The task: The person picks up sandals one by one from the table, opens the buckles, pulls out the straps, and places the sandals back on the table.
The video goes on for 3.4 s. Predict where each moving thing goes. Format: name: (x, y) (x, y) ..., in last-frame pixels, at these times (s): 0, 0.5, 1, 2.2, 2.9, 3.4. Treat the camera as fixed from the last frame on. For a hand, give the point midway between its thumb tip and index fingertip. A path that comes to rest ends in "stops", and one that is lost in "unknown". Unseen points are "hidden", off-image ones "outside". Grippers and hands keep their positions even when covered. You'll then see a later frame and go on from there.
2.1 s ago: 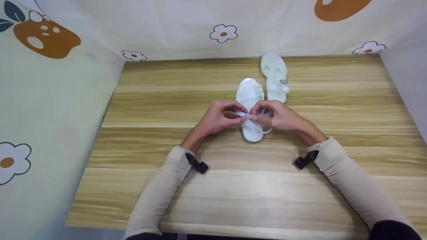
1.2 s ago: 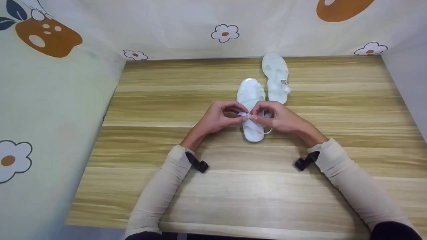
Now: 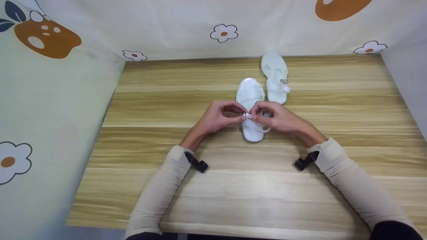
white sandal with buckle strap: (252, 109) (251, 109) (252, 109) (249, 101) (235, 85) (229, 81)
left hand: (243, 117) (243, 116) (237, 112) (236, 105) (223, 88) (217, 82)
right hand: (250, 120) (252, 113) (256, 101) (254, 100) (241, 83) (234, 81)

